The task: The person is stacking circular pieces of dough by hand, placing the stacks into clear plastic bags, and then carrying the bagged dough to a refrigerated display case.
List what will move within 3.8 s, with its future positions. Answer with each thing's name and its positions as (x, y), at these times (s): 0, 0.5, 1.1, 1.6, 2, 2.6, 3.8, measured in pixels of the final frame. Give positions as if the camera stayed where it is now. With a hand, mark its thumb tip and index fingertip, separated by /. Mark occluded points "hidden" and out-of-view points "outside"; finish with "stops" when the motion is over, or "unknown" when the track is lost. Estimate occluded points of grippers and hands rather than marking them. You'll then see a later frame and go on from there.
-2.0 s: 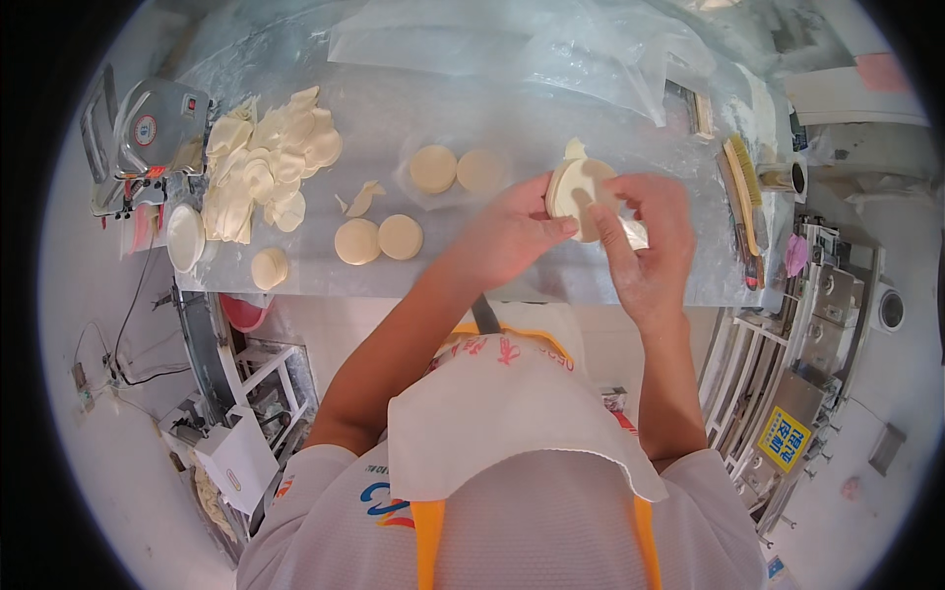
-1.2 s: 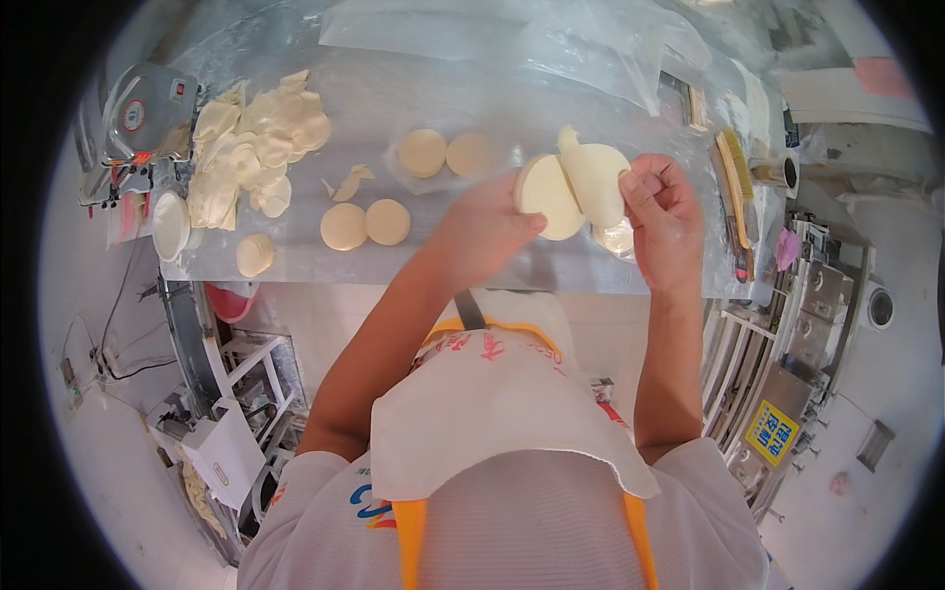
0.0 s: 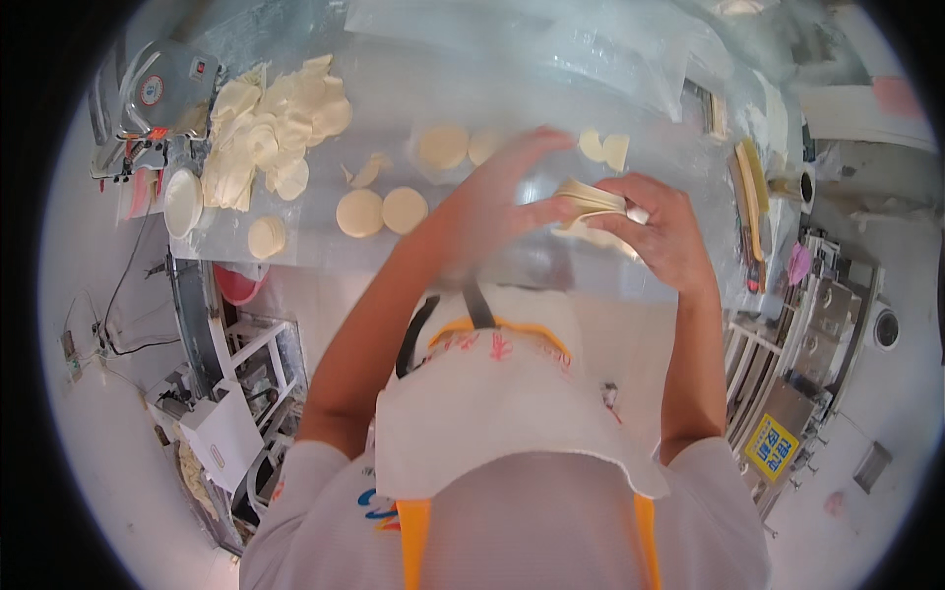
stack of round dough wrappers: (595, 202) (573, 217) (604, 193) (545, 237) (519, 214) (502, 194) (494, 146)
left hand: (558, 206)/(558, 151) (577, 240)/(568, 210) (494, 207)/(491, 207) (546, 252)/(540, 229) (519, 227)/(511, 214) (474, 144)/(509, 160) (442, 243)/(442, 258)
right hand: (598, 221)/(597, 194) (608, 223)/(569, 200) (613, 197)/(613, 178) (580, 213)/(573, 188) (541, 217)/(530, 207) (515, 186)/(512, 174) (450, 196)/(433, 180)

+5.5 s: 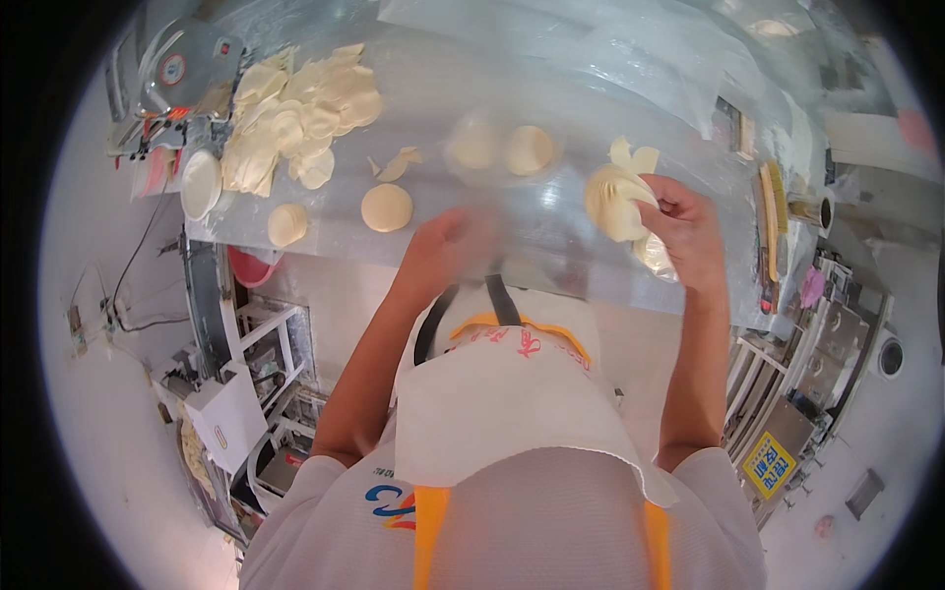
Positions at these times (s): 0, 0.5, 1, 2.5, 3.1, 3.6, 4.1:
stack of round dough wrappers: (619, 202) (679, 208) (599, 224) (616, 220) (649, 209) (609, 222) (651, 218)
left hand: (490, 231)/(489, 227) (550, 211)/(553, 200) (610, 233)/(607, 212) (623, 240)/(614, 209) (536, 224)/(528, 209) (610, 251)/(607, 216) (536, 236)/(538, 218)
right hand: (635, 210)/(630, 184) (684, 215)/(686, 203) (642, 231)/(606, 217) (624, 240)/(601, 204) (653, 221)/(650, 202) (635, 228)/(633, 189) (661, 224)/(659, 202)

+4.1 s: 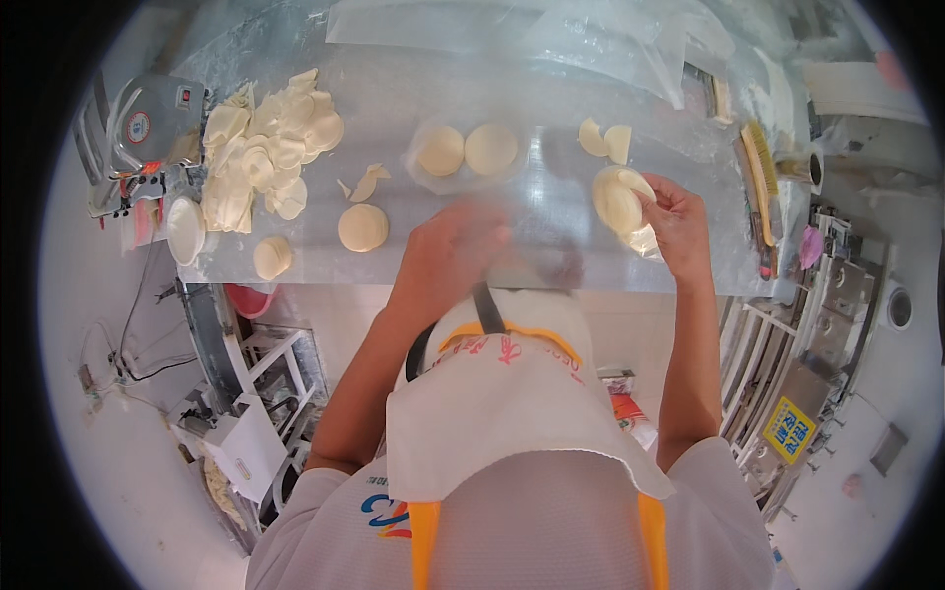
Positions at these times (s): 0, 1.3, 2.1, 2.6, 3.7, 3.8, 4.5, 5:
stack of round dough wrappers: (622, 201) (445, 155) (433, 148) (426, 163) (436, 164) stops
clear plastic bag: (465, 155) (465, 155) (454, 147) (445, 154) (466, 155) (461, 153) (453, 165) (467, 163)
left hand: (497, 242)/(497, 222) (441, 163)/(430, 179) (387, 159)/(387, 158) (387, 158)/(397, 166) (459, 131)/(466, 125) (455, 139)/(459, 130) (428, 145)/(428, 140) (377, 168)/(373, 153)
right hand: (633, 204)/(628, 181) (438, 135)/(427, 128) (551, 147)/(559, 149) (522, 142)/(522, 147) (474, 125)/(473, 134) (471, 126)/(475, 133) (482, 173)/(479, 168) (636, 183)/(632, 181)

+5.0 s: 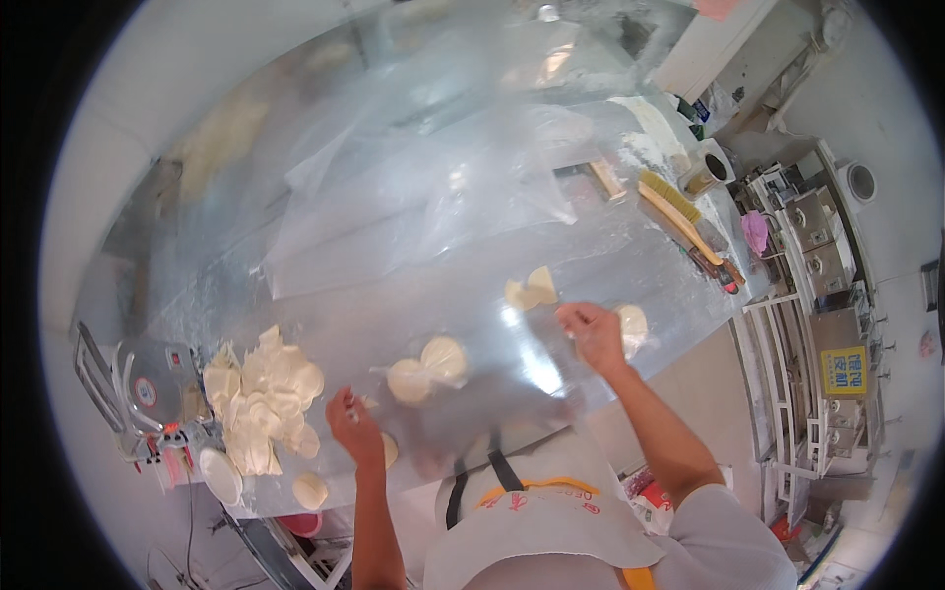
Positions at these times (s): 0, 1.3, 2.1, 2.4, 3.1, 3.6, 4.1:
clear plastic bag: hidden (534, 156) (572, 263) (567, 325) (630, 352) (661, 410) (584, 520)
left hand: (357, 400)/(348, 389) (526, 398)/(518, 394) (571, 255)/(564, 258) (570, 330)/(562, 324) (637, 374)/(622, 370) (665, 429)/(643, 412) (555, 531)/(551, 524)
right hand: (563, 316)/(561, 314) (520, 115)/(528, 115) (579, 309)/(588, 303) (623, 355)/(623, 353) (739, 224)/(741, 226) (682, 378)/(672, 377) (586, 497)/(575, 488)

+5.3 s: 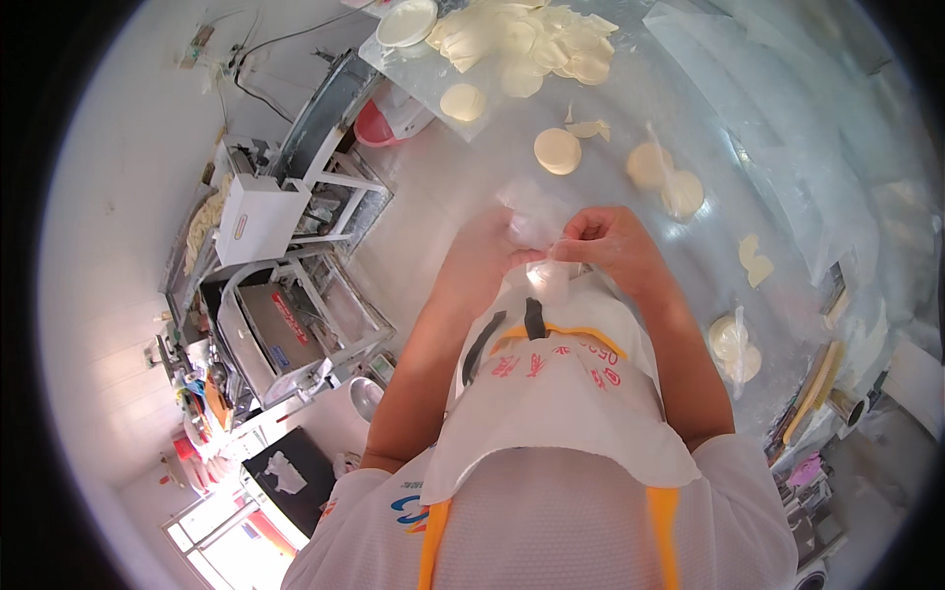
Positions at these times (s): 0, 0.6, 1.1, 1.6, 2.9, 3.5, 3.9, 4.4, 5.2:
clear plastic bag: (536, 236) (587, 195) (597, 201) (615, 236) (648, 268) (675, 276) stops
left hand: (522, 228)/(532, 223) (552, 129)/(550, 135) (567, 141)/(568, 129) (621, 185)/(622, 175) (645, 243)/(624, 237) (651, 281)/(662, 277) (515, 202)/(514, 199) (552, 147)/(556, 146) (530, 183)/(526, 190)
right hand: (558, 252)/(576, 250) (641, 210)/(631, 181) (647, 239)/(662, 231) (645, 284)/(643, 279) (649, 292)/(679, 271) (680, 288)/(692, 280) (597, 185)/(601, 180) (585, 169)/(598, 166) (581, 154)/(586, 143)

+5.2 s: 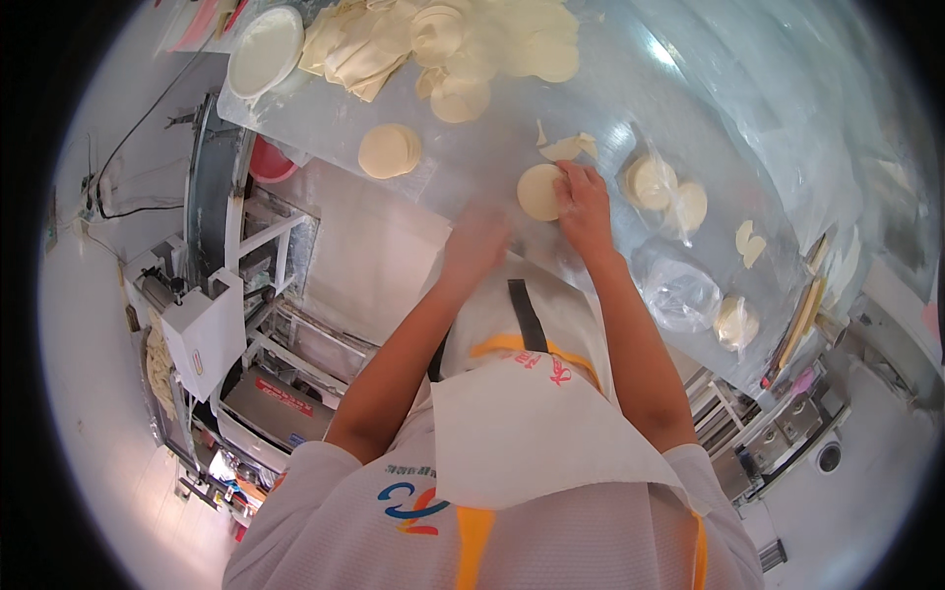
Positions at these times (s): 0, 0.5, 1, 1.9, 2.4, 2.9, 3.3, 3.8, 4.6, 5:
stack of round dough wrappers: (543, 192) (496, 249) (514, 195) (600, 201) (598, 204) (651, 166) (574, 224) (617, 255) (674, 235) (639, 329)
left hand: (506, 228)/(501, 232) (496, 251)/(498, 237) (499, 200)/(505, 176) (598, 203)/(585, 177) (587, 194)/(560, 173) (496, 204)/(498, 206) (537, 101)/(568, 100) (621, 278)/(620, 202) (524, 183)/(529, 186) (612, 341)/(669, 276)
right hand: (562, 181)/(564, 163) (517, 239)/(519, 225) (604, 239)/(589, 239) (656, 164)/(599, 148) (628, 195)/(597, 171) (671, 165)/(659, 138) (589, 218)/(590, 177) (655, 265)/(653, 195) (686, 253)/(685, 209) (630, 338)/(665, 281)

